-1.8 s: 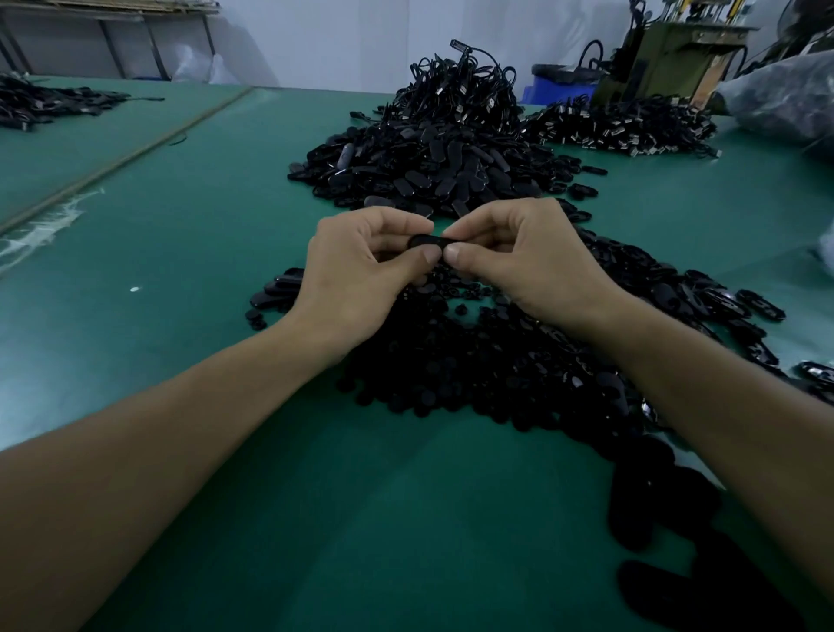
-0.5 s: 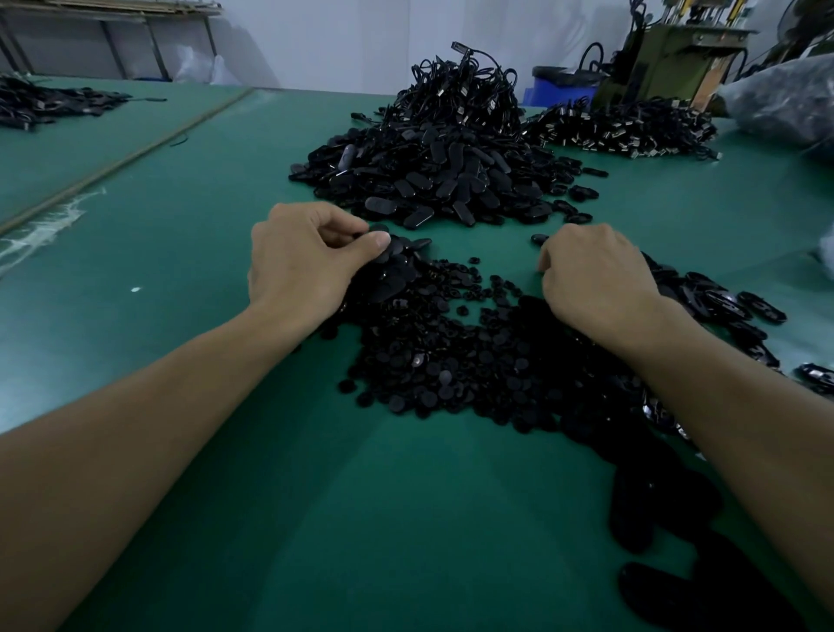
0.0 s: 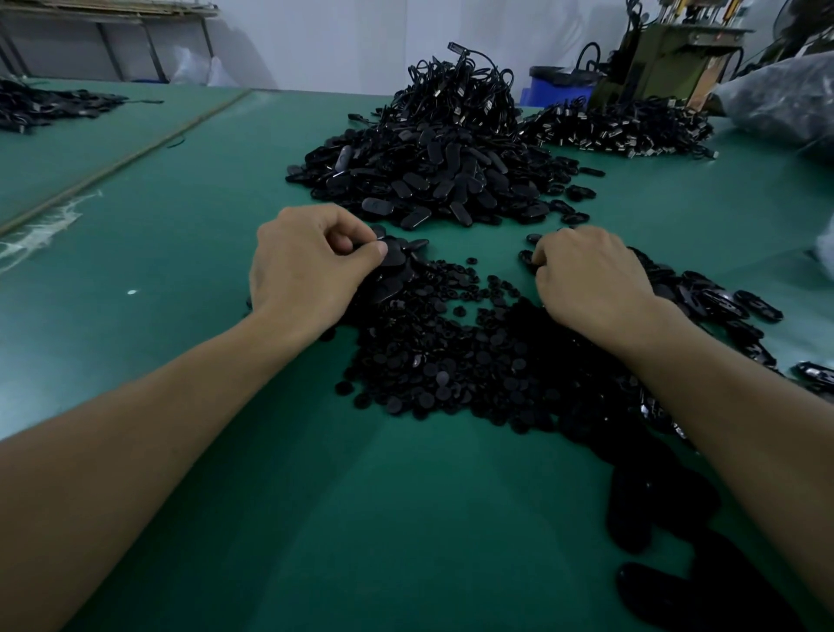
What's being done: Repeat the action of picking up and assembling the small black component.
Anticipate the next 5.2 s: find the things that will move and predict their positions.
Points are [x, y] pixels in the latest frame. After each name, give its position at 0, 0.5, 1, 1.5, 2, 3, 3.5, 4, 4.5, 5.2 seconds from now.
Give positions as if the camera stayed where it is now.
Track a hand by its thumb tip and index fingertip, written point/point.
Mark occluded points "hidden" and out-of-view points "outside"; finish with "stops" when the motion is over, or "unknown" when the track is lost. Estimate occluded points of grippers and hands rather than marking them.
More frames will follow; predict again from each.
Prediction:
black oval plastic shell: hidden [532, 245] [444, 244] [437, 242] [441, 250] [419, 237] [410, 242] [419, 245] [425, 245] [427, 247]
small round black button: hidden hidden hidden hidden hidden hidden [429, 266] [439, 248] [438, 247] hidden
left hand: [387, 241]/[377, 244] [409, 219]/[410, 228] [446, 267]/[436, 239] [429, 258]/[443, 213] [429, 259]/[431, 225] [399, 240]/[406, 213] [402, 251]/[406, 229] [414, 253]/[414, 231] [424, 256]/[424, 233] [433, 264]/[431, 235]
right hand: [552, 269]/[548, 267] [542, 246]/[521, 224] [447, 259]/[447, 231] [438, 264]/[437, 210] [456, 241]/[449, 232] [430, 293]/[434, 299] [438, 270]/[422, 259] [444, 253]/[440, 244] stops

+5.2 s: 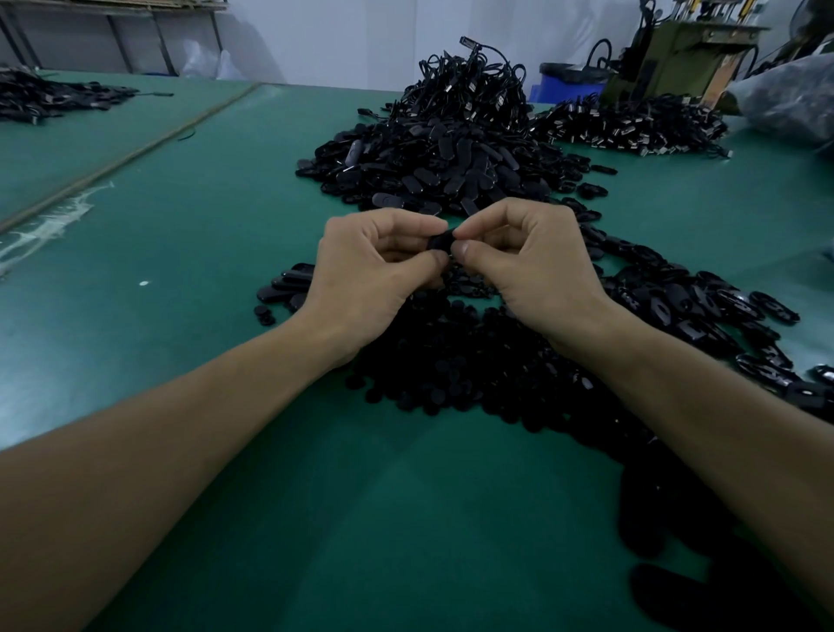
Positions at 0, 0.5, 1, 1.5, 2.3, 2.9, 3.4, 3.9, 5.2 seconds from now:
black oval plastic shell: [440, 242] [427, 239] [439, 242] [441, 244] [416, 225] [357, 238] hidden hidden hidden
black oval plastic shell: hidden hidden hidden hidden hidden hidden [537, 243] [529, 256] [433, 231]
left hand: [446, 260]/[444, 230] [439, 246]/[439, 226] [444, 253]/[436, 228] [446, 256]/[440, 233] [414, 226]/[414, 205] [388, 226]/[384, 223] [419, 222]/[426, 219] [436, 236]/[445, 237] [440, 236]/[439, 199]
right hand: [453, 247]/[458, 239] [448, 250]/[437, 233] [455, 252]/[454, 237] [456, 251]/[456, 245] [517, 241]/[510, 232] [542, 261]/[536, 248] [542, 246]/[536, 237] [535, 245]/[536, 240] [452, 257]/[455, 253]

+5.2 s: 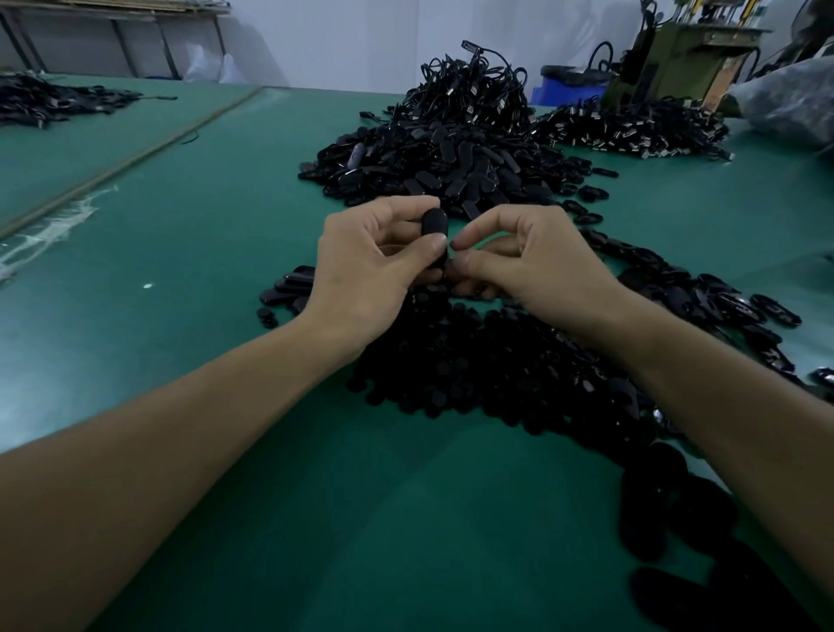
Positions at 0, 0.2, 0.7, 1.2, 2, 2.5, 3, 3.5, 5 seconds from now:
black oval plastic shell: [434, 235] [434, 231] [443, 234] [434, 229] [440, 246] [445, 247] [435, 248] [446, 241] [443, 246]
left hand: [441, 240]/[440, 203] [431, 229]/[437, 188] [442, 249]/[444, 215] [424, 241]/[425, 217] [435, 253]/[445, 234] [445, 258]/[456, 236] [444, 263]/[455, 240] [453, 243]/[452, 230] [448, 256]/[445, 235]
right hand: [453, 261]/[456, 256] [454, 295]/[466, 297] [446, 312]/[447, 310] [470, 253]/[467, 241] [459, 247]/[456, 246] [461, 246]/[452, 242] [450, 250]/[443, 243] [455, 252]/[465, 240] [458, 251]/[457, 248]

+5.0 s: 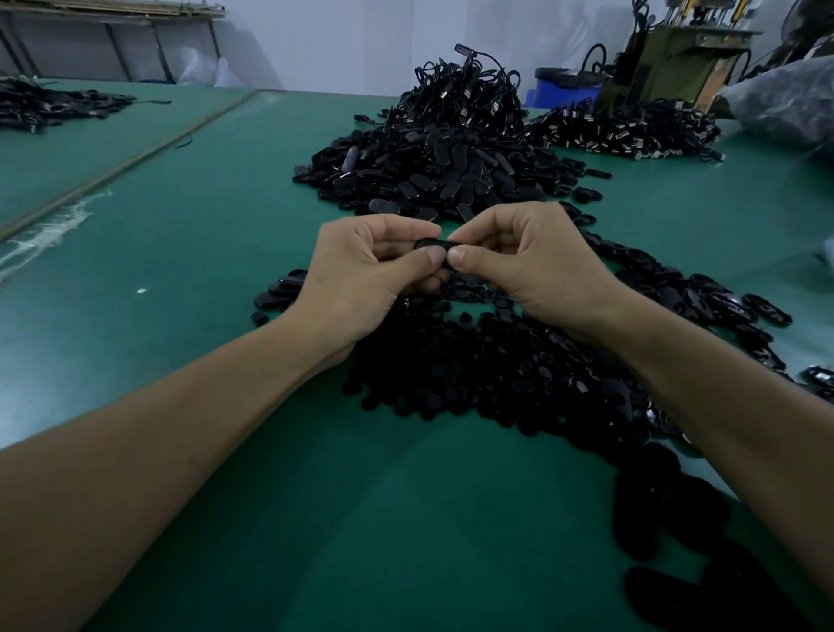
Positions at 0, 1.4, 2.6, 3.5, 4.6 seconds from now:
black oval plastic shell: [437, 249] [438, 250] [366, 239] hidden hidden
black oval plastic shell: hidden hidden [529, 264] [477, 241] [430, 245]
left hand: [441, 258]/[438, 238] [440, 258]/[440, 240] [387, 229]/[385, 227] [456, 226]/[453, 244] [418, 248]/[421, 230]
right hand: [451, 253]/[450, 251] [451, 252]/[450, 249] [520, 272]/[545, 270] [462, 247]/[479, 239] [462, 270]/[462, 258]

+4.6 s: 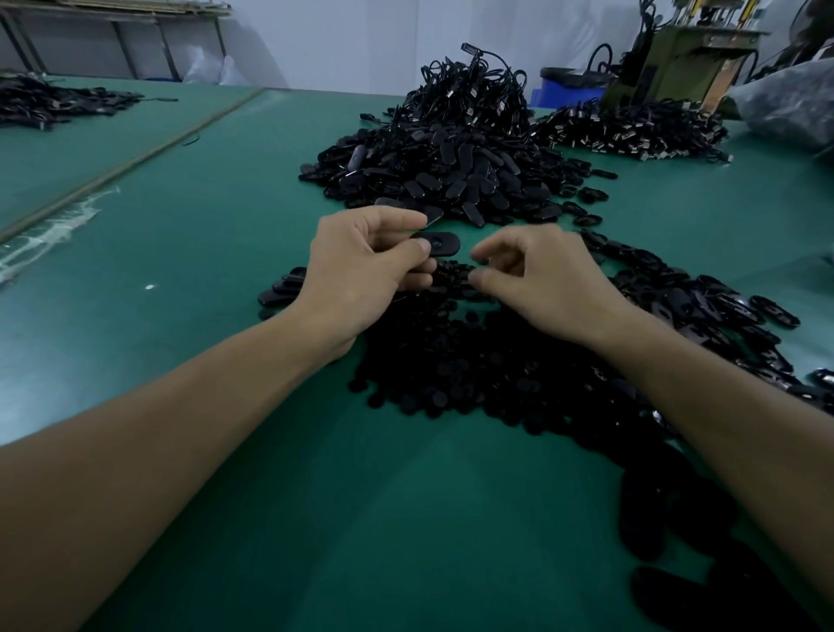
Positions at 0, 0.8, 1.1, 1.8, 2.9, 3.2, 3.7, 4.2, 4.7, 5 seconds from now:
small round black button: hidden hidden hidden [463, 279] [463, 243] hidden hidden hidden hidden hidden
left hand: [424, 247]/[427, 229] [430, 248]/[434, 237] [430, 249]/[433, 238] [425, 250]/[428, 240] [438, 254]/[441, 237] [446, 258]/[450, 241] [452, 261]/[453, 241] [442, 249]/[441, 232] [449, 259]/[441, 236] [449, 262]/[443, 243]
right hand: [468, 269]/[468, 257] [469, 254]/[472, 267] [465, 279]/[465, 280] [473, 275]/[459, 272] [466, 243]/[468, 240] [462, 245]/[460, 244] [460, 250]/[460, 245] [453, 249]/[439, 237] [461, 256]/[459, 247] [457, 258]/[461, 252]

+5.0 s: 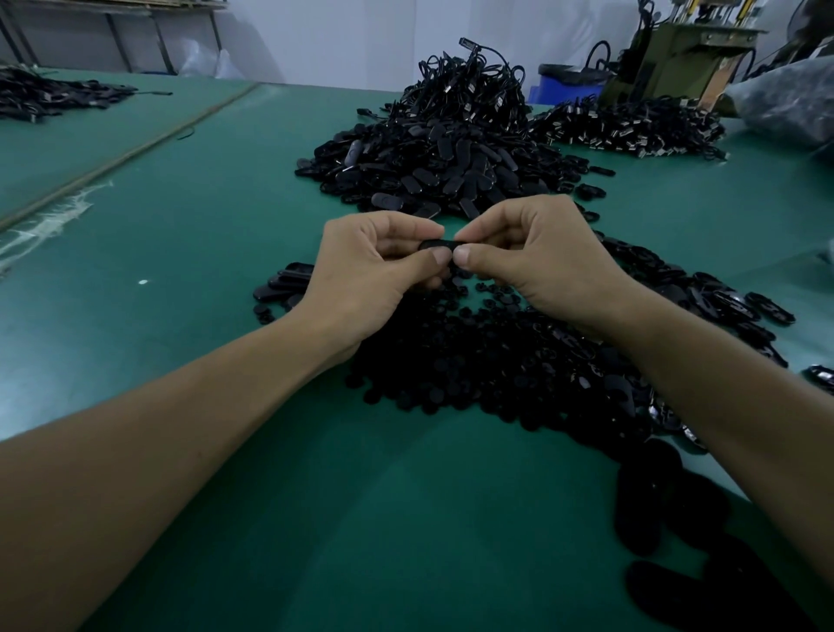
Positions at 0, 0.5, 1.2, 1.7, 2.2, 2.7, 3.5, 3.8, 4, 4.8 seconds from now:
black oval plastic shell: [443, 249] [444, 248] [445, 249] [442, 252] [400, 209] [362, 234] hidden hidden hidden hidden
black oval plastic shell: hidden hidden hidden hidden hidden hidden [463, 250] [452, 238] [447, 235] [420, 225]
left hand: [447, 257]/[441, 238] [448, 257]/[437, 239] [447, 260]/[439, 241] [443, 262]/[434, 247] [394, 204]/[395, 185] [384, 228]/[381, 230] [446, 241]/[442, 225] [440, 248]/[440, 234] [433, 238]/[436, 222] [432, 221]/[419, 171]
right hand: [455, 253]/[458, 247] [455, 252]/[457, 246] [456, 253]/[457, 247] [455, 252]/[455, 250] [522, 254]/[525, 241] [538, 258]/[536, 272] [476, 244]/[480, 236] [472, 232]/[465, 221] [463, 241]/[464, 232] [455, 284]/[459, 282]

